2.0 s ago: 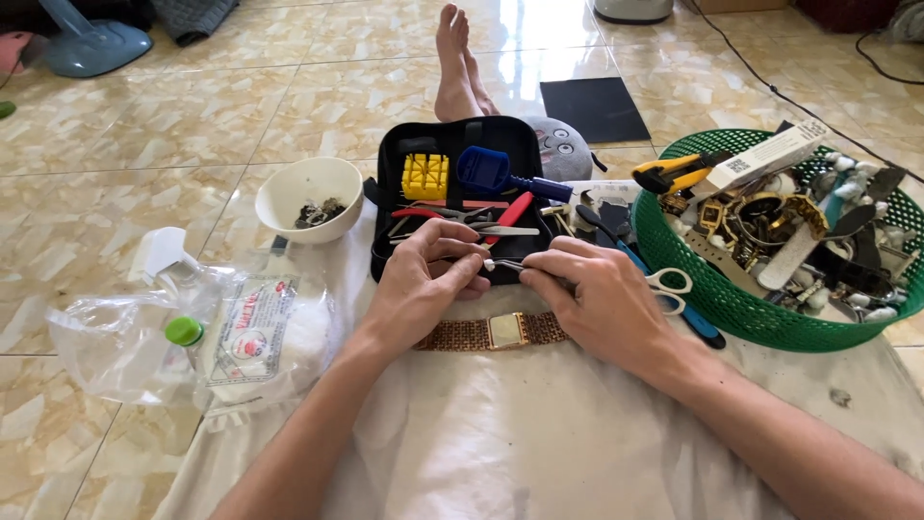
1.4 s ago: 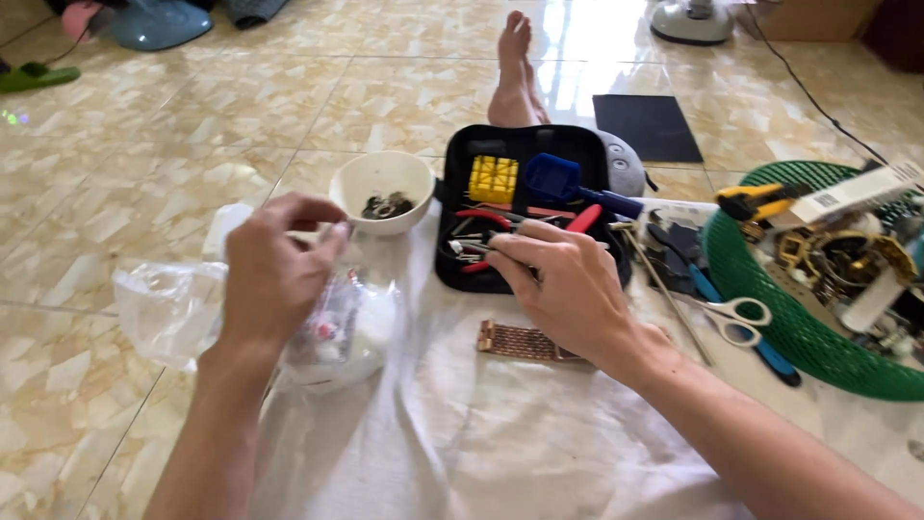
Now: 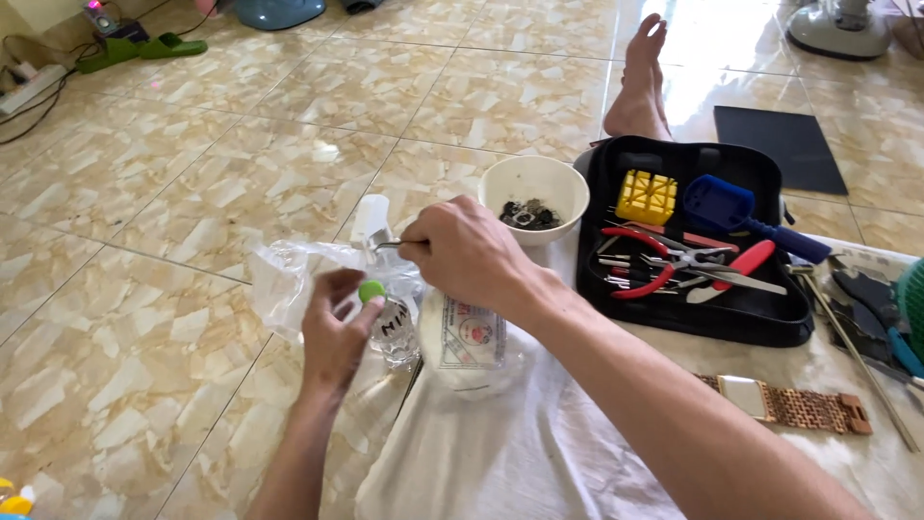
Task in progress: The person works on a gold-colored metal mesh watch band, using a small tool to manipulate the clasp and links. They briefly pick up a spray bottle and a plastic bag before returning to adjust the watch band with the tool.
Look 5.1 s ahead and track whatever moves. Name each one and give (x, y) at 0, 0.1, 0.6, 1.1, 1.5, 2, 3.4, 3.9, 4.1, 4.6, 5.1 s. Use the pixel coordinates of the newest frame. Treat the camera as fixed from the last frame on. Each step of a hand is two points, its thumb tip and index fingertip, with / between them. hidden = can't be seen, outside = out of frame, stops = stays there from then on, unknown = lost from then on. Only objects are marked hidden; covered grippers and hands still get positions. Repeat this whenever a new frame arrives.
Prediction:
metal tweezers: (401, 244) (382, 258) (407, 274) (379, 265) (390, 273) (382, 291) hidden (396, 287) (391, 287) (394, 268) (461, 257)
green bottle cap: (371, 292) (374, 290) (371, 296) (371, 295) (360, 288) (338, 293) (359, 301) (350, 295) (349, 294) (370, 296) (374, 295)
small white cotton wad: (370, 244) hidden hidden hidden hidden hidden hidden hidden hidden hidden (418, 255)
left hand: (387, 295)/(358, 268) (384, 301)/(368, 276) (404, 309)/(356, 278) (395, 298)/(360, 286) (383, 297)/(357, 284) (347, 292)/(348, 290) (361, 300)/(369, 300) (352, 296)/(359, 291) (351, 297)/(355, 286) (382, 304)/(369, 276) (386, 303)/(370, 278)
right hand: (413, 250)/(428, 273) (398, 256)/(412, 278) (421, 273)/(444, 285) (388, 269)/(413, 284) (406, 273)/(424, 286) (405, 289)/(424, 300) (422, 301)/(424, 304) (410, 290)/(418, 292) (410, 281)/(425, 289) (417, 263)/(423, 279) (471, 261)/(470, 266)

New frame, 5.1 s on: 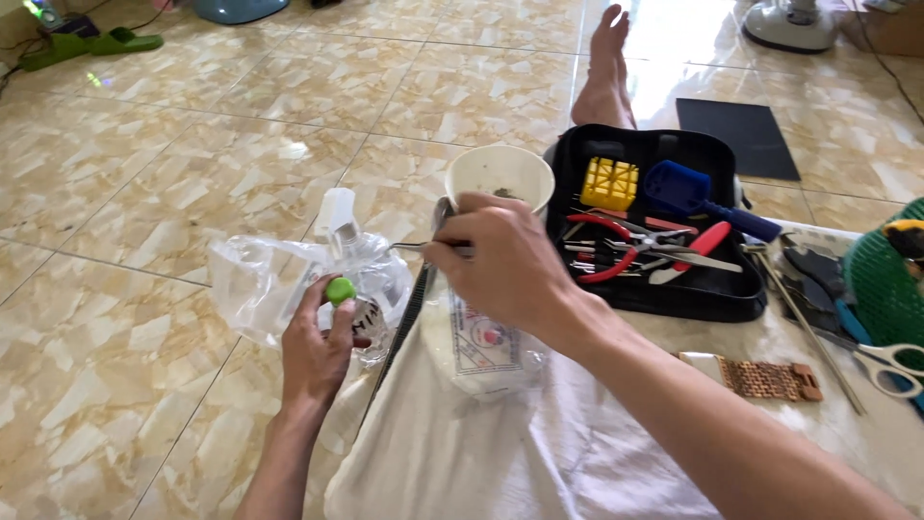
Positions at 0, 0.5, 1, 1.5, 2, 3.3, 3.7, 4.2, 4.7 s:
gold mesh-band watch: (736, 377) (736, 377) (736, 377) (736, 377) (736, 377) (674, 361) (654, 336) stops
metal tweezers: (426, 246) (554, 271) (550, 274) (553, 273) (554, 273) (775, 342) (768, 352) (760, 350) (771, 369)
green bottle cap: (341, 290) (341, 290) (344, 290) (345, 290) (345, 286) (362, 297) stops
small white cotton wad: (381, 246) (507, 265) (505, 268) (507, 264) (507, 266) (718, 322) (713, 337) (712, 335) (728, 359)
left hand: (353, 297)/(337, 273) (356, 290)/(332, 283) (354, 296)/(340, 279) (352, 296)/(337, 283) (352, 296)/(329, 284) (721, 403)/(691, 353) (683, 364)/(663, 344) (714, 371)/(688, 321) (706, 368)/(687, 323)
right hand: (435, 249)/(435, 255) (557, 275)/(557, 273) (555, 280)/(555, 273) (567, 275)/(559, 281) (558, 280)/(559, 275) (787, 353)/(783, 351) (780, 365)/(774, 359) (775, 362)/(765, 339) (786, 386)/(769, 365)

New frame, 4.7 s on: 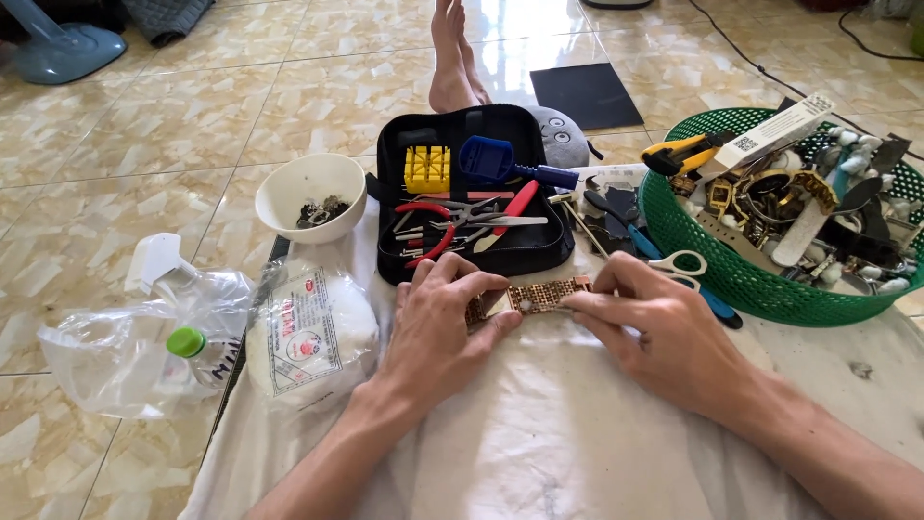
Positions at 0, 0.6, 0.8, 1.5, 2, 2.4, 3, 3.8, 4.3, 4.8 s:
metal tweezers: (560, 305) (561, 291) (571, 299) (566, 302) (572, 307) (571, 299) (567, 295) stops
right hand: (573, 317)/(559, 302) (569, 299)/(556, 281) (578, 311)/(565, 295) (578, 311)/(567, 293) (580, 311)/(565, 298) (578, 303)/(568, 287) (578, 299)/(574, 282) (577, 292)/(569, 282) (574, 290)/(569, 278) (571, 285)/(565, 275)

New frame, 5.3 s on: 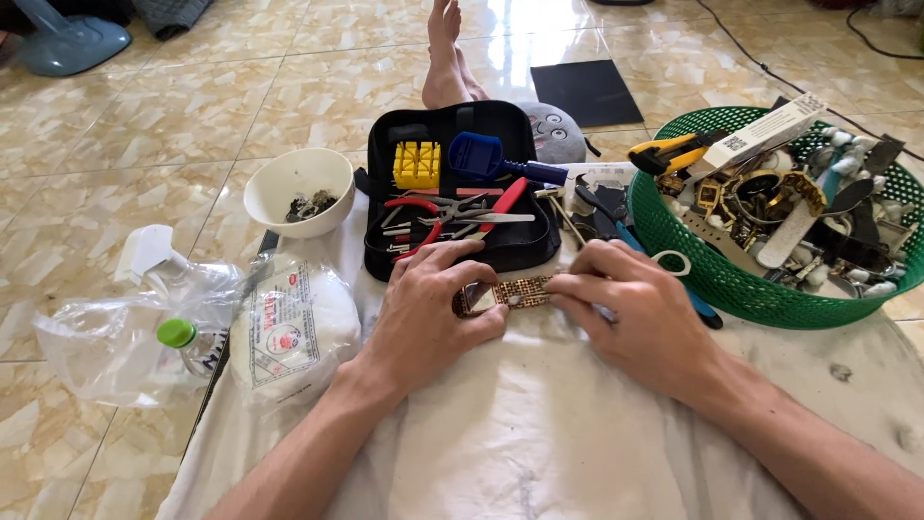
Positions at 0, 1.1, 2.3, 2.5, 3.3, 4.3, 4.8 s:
metal tweezers: (546, 296) (543, 279) (565, 284) (565, 285) (567, 277) (545, 289) (544, 279)
small white cotton wad: (514, 300) hidden (534, 288) (534, 288) (533, 281) (515, 291) (516, 280)
right hand: (554, 295)/(547, 286) (552, 278)/(545, 272) (573, 288)/(565, 274) (572, 287)/(566, 277) (572, 279)/(565, 268) (549, 296)/(548, 284) (548, 299)/(551, 293)

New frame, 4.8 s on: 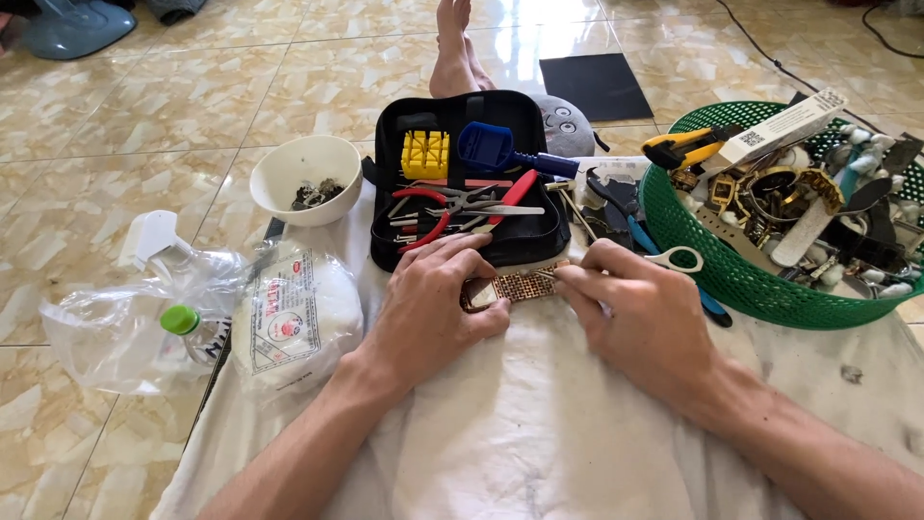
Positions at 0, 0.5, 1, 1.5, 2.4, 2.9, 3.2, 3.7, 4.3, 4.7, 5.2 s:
gold mesh-band watch: (500, 289) (502, 289) (501, 288) (499, 291) (496, 287) (491, 289) (492, 289) (494, 286) (493, 288) (491, 287) (481, 293)
metal tweezers: (553, 273) (550, 282) (548, 287) (544, 281) (540, 293) (529, 277) (528, 286) (532, 288) (542, 283) (540, 286) (511, 277)
small white cotton wad: (524, 273) (524, 276) (522, 278) (518, 277) hidden hidden hidden (501, 283) (505, 283) (508, 283) (483, 278)
left hand: (503, 305)/(495, 277) (504, 305)/(496, 280) (504, 309)/(517, 262) (502, 309)/(517, 279) (503, 307)/(492, 278) (503, 306)/(492, 279) (500, 305)/(491, 278) (498, 308)/(492, 279) (501, 308)/(490, 278) (493, 313)/(475, 277) (491, 313)/(474, 278)
right hand: (557, 293)/(559, 287) (552, 289)/(552, 279) (550, 295)/(549, 277) (553, 289)/(549, 274) (544, 297)/(539, 304) (532, 280)/(528, 280) (538, 286)/(529, 286) (535, 295)/(526, 292) (545, 292)/(539, 288) (547, 288)/(541, 285) (515, 284)/(521, 294)

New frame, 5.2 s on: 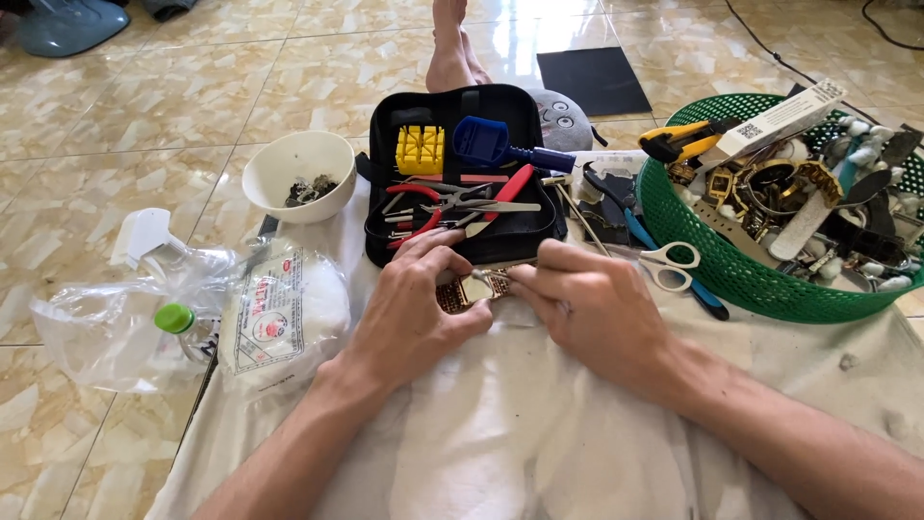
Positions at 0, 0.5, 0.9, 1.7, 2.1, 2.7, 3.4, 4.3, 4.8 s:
metal tweezers: (507, 273) (501, 282) (501, 283) (492, 292) (508, 278) (512, 274) (509, 288) (517, 274) (522, 285)
small white cotton wad: (478, 274) (474, 280) (476, 280) (467, 292) (475, 284) (486, 273) (480, 286) (486, 271) (494, 283)
right hand: (510, 280)/(516, 290) (509, 282)/(506, 288) (509, 284)/(502, 279) (503, 295)/(499, 296) (519, 279)/(513, 282) (519, 279)/(517, 274) (514, 295)/(520, 301) (528, 276)/(521, 273) (533, 289)/(523, 290)

